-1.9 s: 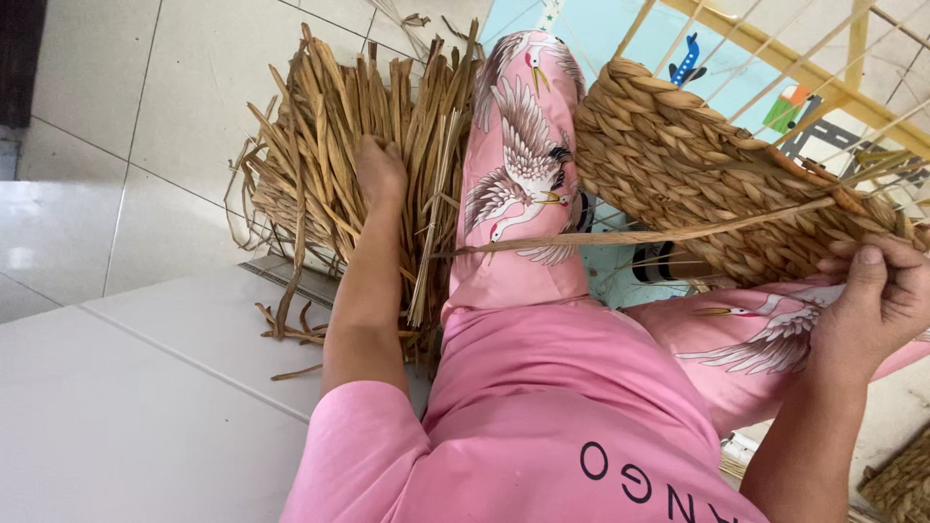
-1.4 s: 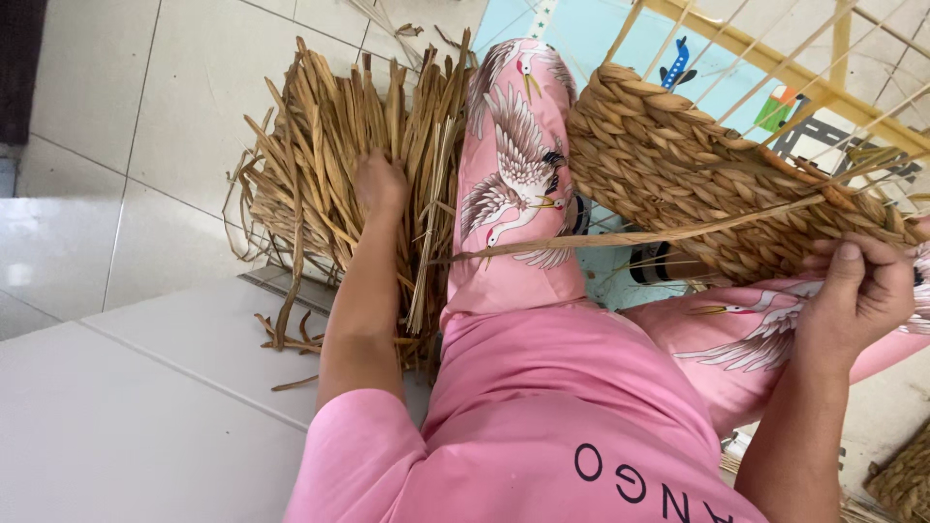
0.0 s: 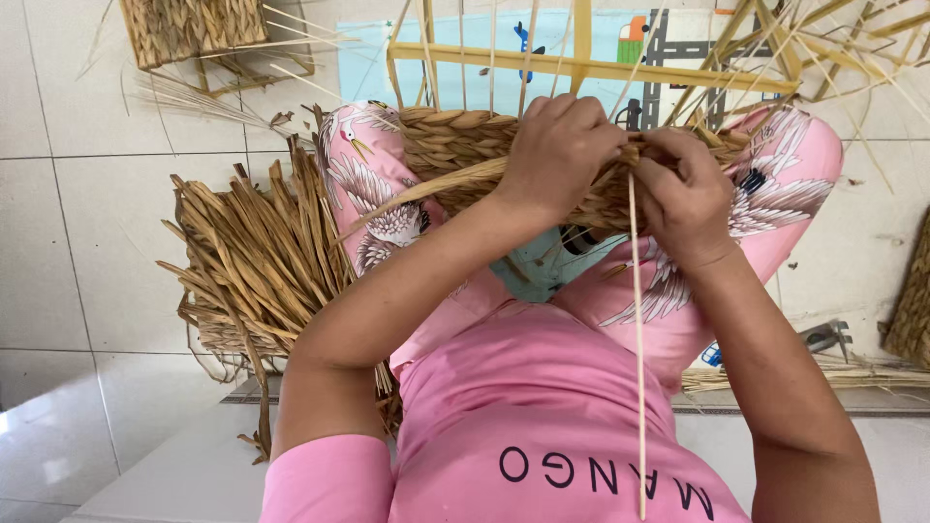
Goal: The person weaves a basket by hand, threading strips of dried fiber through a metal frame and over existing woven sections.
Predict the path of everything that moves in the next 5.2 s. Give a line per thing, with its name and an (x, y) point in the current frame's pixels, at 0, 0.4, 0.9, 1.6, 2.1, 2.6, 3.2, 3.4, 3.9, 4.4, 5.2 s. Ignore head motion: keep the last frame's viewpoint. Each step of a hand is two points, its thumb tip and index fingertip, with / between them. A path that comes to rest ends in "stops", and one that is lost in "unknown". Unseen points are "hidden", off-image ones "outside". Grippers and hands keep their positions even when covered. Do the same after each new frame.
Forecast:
long tan dried fiber strip: (433, 186) (438, 205) (433, 168) (520, 221) (496, 165) (507, 251) (506, 246) (466, 256) (413, 191) (438, 151) (490, 152)
thin dried fiber strip with a dark tip: hidden hidden hidden (480, 105) (451, 71) (405, 16) (412, 199) (413, 204) (356, 197) (454, 169) hidden
left hand: (615, 147)/(616, 143) (621, 134)/(619, 130) (584, 109)/(587, 102) (587, 114)/(597, 86) (601, 177)/(625, 167) (585, 137)/(614, 84) (531, 148)/(536, 142) (558, 167)/(555, 157) (535, 139)/(541, 130) (537, 208)/(541, 197) (587, 103)/(596, 84)
right hand: (632, 167)/(634, 156) (650, 133)/(647, 127) (642, 118)/(648, 112) (623, 132)/(633, 123) (603, 125)/(614, 118) (605, 148)/(600, 132) (615, 124)/(611, 117) (614, 120)/(610, 113) (577, 157)/(587, 126) (584, 131)/(594, 122) (585, 129)/(600, 118)

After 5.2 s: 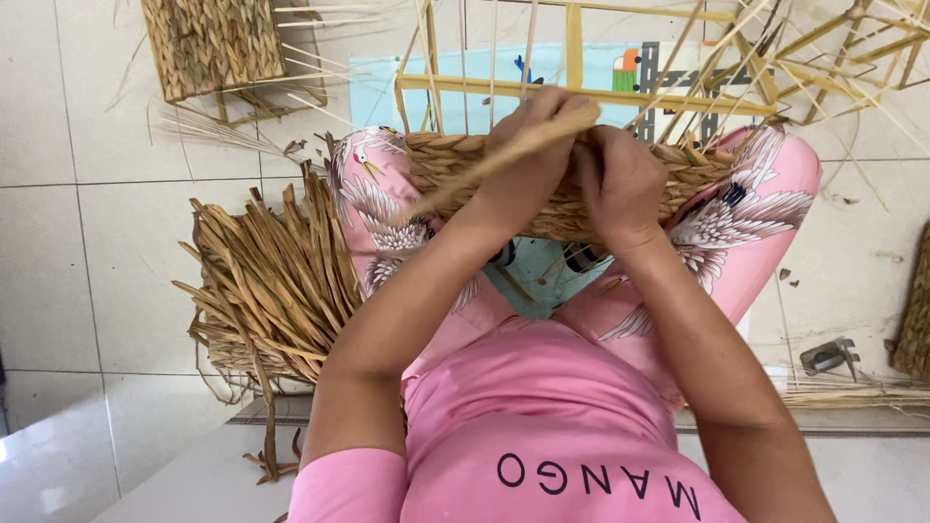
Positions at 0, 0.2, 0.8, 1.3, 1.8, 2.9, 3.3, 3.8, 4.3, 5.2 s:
partly woven basket on a yellow metal frame: (570, 157) (572, 152) (572, 153) (566, 159) (585, 160) (595, 155) (595, 155) (598, 160) (608, 154) (600, 150)
long tan dried fiber strip: (487, 166) (474, 188) (476, 205) (506, 267) (581, 260) (482, 124) (377, 185) (424, 209) (411, 188) (439, 210)
left hand: (577, 118)/(585, 100) (574, 110)/(569, 96) (575, 124)/(562, 116) (530, 158)/(528, 136) (538, 217)/(551, 198) (424, 233)/(418, 224) (311, 203)/(340, 199) (554, 166)/(558, 153) (553, 157)/(560, 138) (548, 189)/(540, 132)
right hand: (578, 143)/(591, 131) (579, 127)/(588, 132) (576, 149)/(582, 134) (585, 153)/(609, 107) (552, 162)/(587, 140) (377, 225)/(368, 188) (534, 197)/(534, 172) (621, 139)/(610, 129) (574, 135)/(574, 125) (568, 139)/(564, 126)

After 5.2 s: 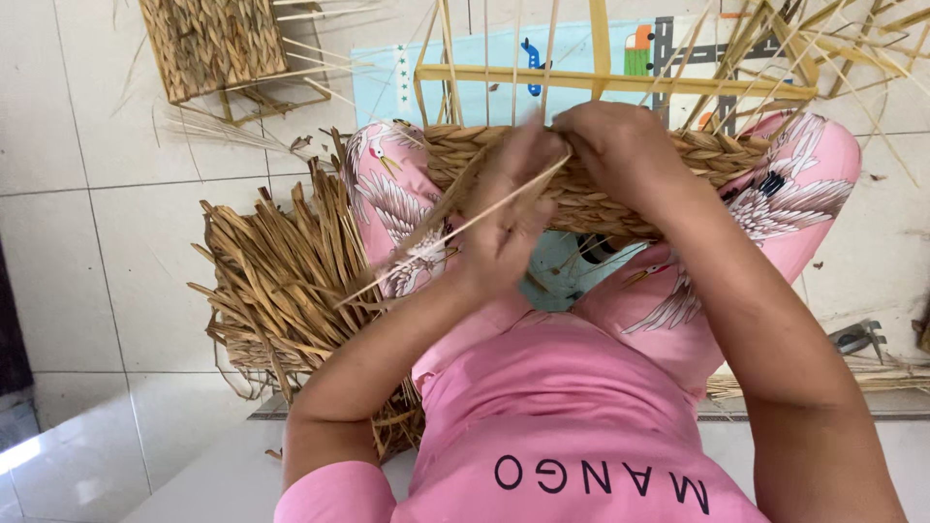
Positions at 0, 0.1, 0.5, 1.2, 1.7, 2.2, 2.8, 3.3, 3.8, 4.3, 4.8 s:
long tan dried fiber strip: (436, 218) (527, 201) (529, 200) (397, 170) (451, 180) (464, 93) (394, 186) (416, 158) (388, 187) (428, 89) (329, 144)
thin dried fiber strip with a dark tip: hidden (374, 206) (404, 220) hidden hidden (362, 210) (381, 220) (394, 227) (390, 224) (385, 221) (392, 228)
left hand: (546, 194)/(538, 135) (530, 164)/(506, 103) (530, 148)/(526, 140) (519, 135)/(525, 124) (546, 123)/(544, 122) (510, 140)/(482, 80) (493, 141)/(487, 139) (530, 169)/(522, 160) (497, 141)/(501, 132) (509, 130)/(517, 93) (484, 180)/(462, 118)
right hand: (569, 139)/(565, 125) (573, 150)/(561, 130) (576, 120)/(574, 112) (544, 138)/(559, 122) (573, 141)/(576, 127) (542, 126)/(556, 126) (549, 115)/(546, 111) (549, 113)/(550, 117) (525, 136)/(523, 124) (541, 134)/(544, 124) (511, 125)/(512, 122)

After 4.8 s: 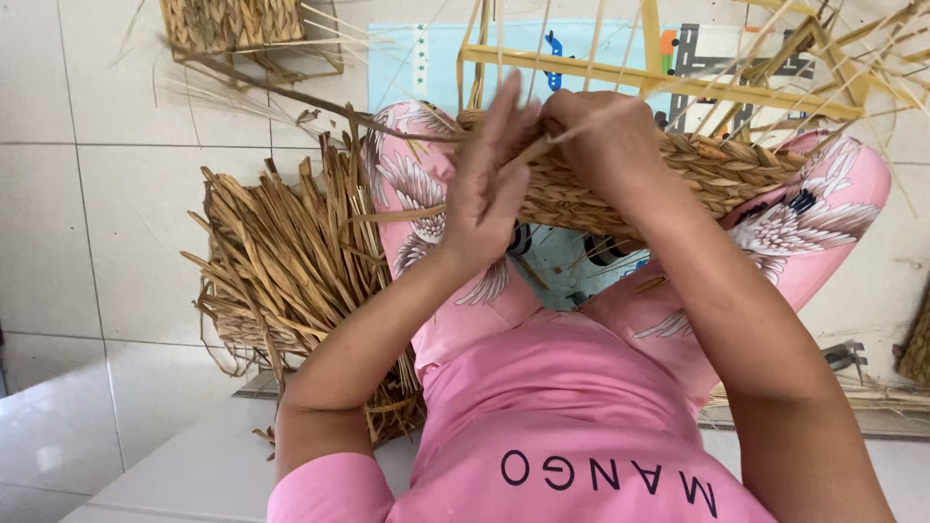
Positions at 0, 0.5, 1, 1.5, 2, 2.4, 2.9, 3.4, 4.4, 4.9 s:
partly woven basket on a yellow metal frame: (634, 150) (640, 155) (616, 156) (614, 150) (622, 161) (616, 156) (609, 143) (605, 143) (636, 158) (645, 152)
thin dried fiber strip with a dark tip: (421, 212) (423, 215) (470, 190) (467, 188) (386, 212) (476, 188) (467, 184) (463, 184) (401, 212) (415, 219)
wide golden dried fiber strip: hidden hidden (256, 227) (219, 154) (395, 180) (361, 163) (292, 230) stops
long brown dried fiber strip: hidden hidden hidden hidden hidden hidden (286, 225) (262, 142) (397, 174) (402, 139)
left hand: (528, 171)/(514, 105) (521, 142)/(520, 131) (270, 212)/(275, 211) (247, 187)/(246, 183) (499, 202)/(480, 144) (370, 167)/(374, 152) (291, 228)/(297, 221) (282, 177)/(281, 163) (540, 149)/(538, 134) (560, 129)/(559, 124)
right hand: (552, 119)/(553, 115) (562, 101)/(559, 95) (573, 111)/(578, 94) (602, 115)/(606, 115) (573, 143)/(581, 146) (562, 145)/(576, 138) (546, 167)/(551, 164) (532, 167)/(536, 166) (602, 118)/(606, 92) (585, 156)/(586, 146)

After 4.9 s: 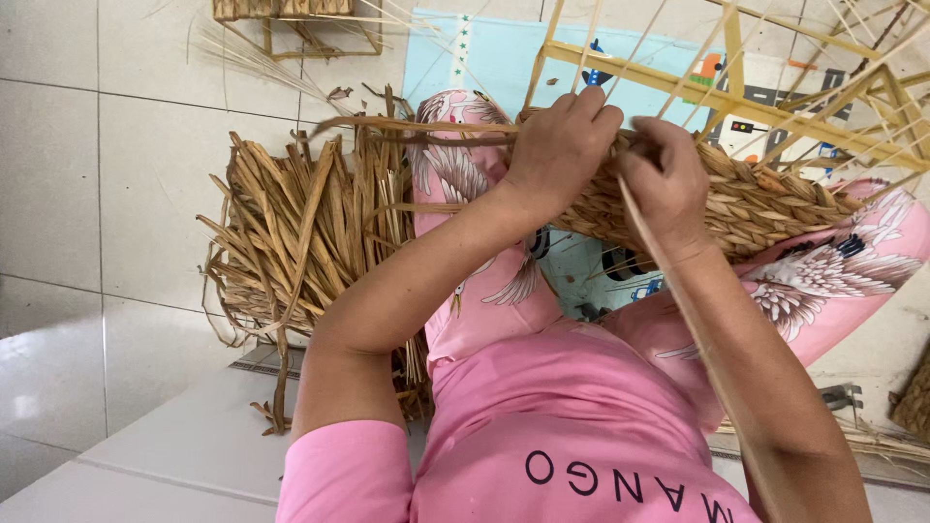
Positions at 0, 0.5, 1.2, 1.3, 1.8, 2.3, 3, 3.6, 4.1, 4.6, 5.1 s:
partly woven basket on a yellow metal frame: (686, 166) (680, 181) (676, 174) (680, 174) (679, 176) (680, 174) (688, 182) stops
thin dried fiber strip with a dark tip: (443, 208) (511, 225) (494, 88) (493, 85) (471, 50) (419, 138) hidden hidden hidden hidden hidden
long brown dried fiber strip: (443, 126) (473, 130) (427, 134) (460, 131) (436, 171) (409, 170) (408, 140) (436, 72) (401, 99) (391, 155) (385, 146)
left hand: (602, 134)/(602, 129) (563, 196)/(566, 182) (554, 123)/(552, 111) (576, 181)/(589, 156) (560, 144)/(584, 172) (528, 133)/(532, 123) (542, 126)/(541, 124) (568, 103)/(562, 100) (541, 147)/(529, 99) (532, 159)/(537, 146) (515, 94)/(503, 77)
right hand: (625, 164)/(629, 154) (631, 120)/(635, 124) (589, 129)/(596, 121) (594, 128)/(605, 122) (604, 120)/(623, 106) (599, 122)/(598, 113) (569, 146)/(588, 118) (581, 148)/(589, 140) (582, 140)/(578, 126) (586, 109)/(586, 103) (543, 127)/(553, 108)

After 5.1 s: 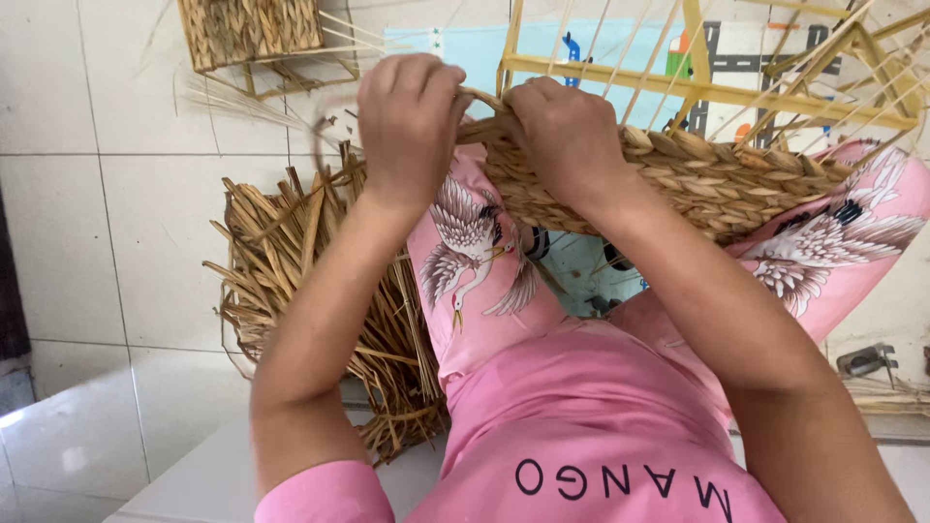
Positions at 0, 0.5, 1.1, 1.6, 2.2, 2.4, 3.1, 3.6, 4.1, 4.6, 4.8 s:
partly woven basket on a yellow metal frame: (663, 157) (662, 148) (663, 147) (657, 146) (640, 132) (637, 130) (625, 121) stops
wide golden dried fiber strip: (306, 232) (306, 232) (306, 232) (306, 232) (306, 232) (301, 234) (283, 239) (263, 253) hidden hidden hidden
long brown dried fiber strip: (349, 167) (392, 16) (408, 162) (601, 86) (546, 110) (623, 130) hidden hidden hidden hidden hidden
left hand: (468, 97)/(453, 83) (506, 80)/(507, 67) (476, 79)/(484, 78) (451, 80)/(473, 71) (370, 59)/(367, 45) (274, 73)/(285, 65) (291, 249)/(288, 247) (308, 251)/(279, 238) (286, 252)/(295, 261) (310, 259)/(298, 250) (312, 267)/(304, 247)
right hand: (503, 125)/(509, 105) (514, 101)/(527, 74) (502, 136)/(498, 113) (567, 97)/(568, 87) (659, 103)/(655, 113) (691, 122)/(688, 133) (744, 190)/(695, 208) (782, 190)/(738, 216) (792, 182)/(753, 194) (789, 209)/(743, 193) (786, 206)/(748, 188)

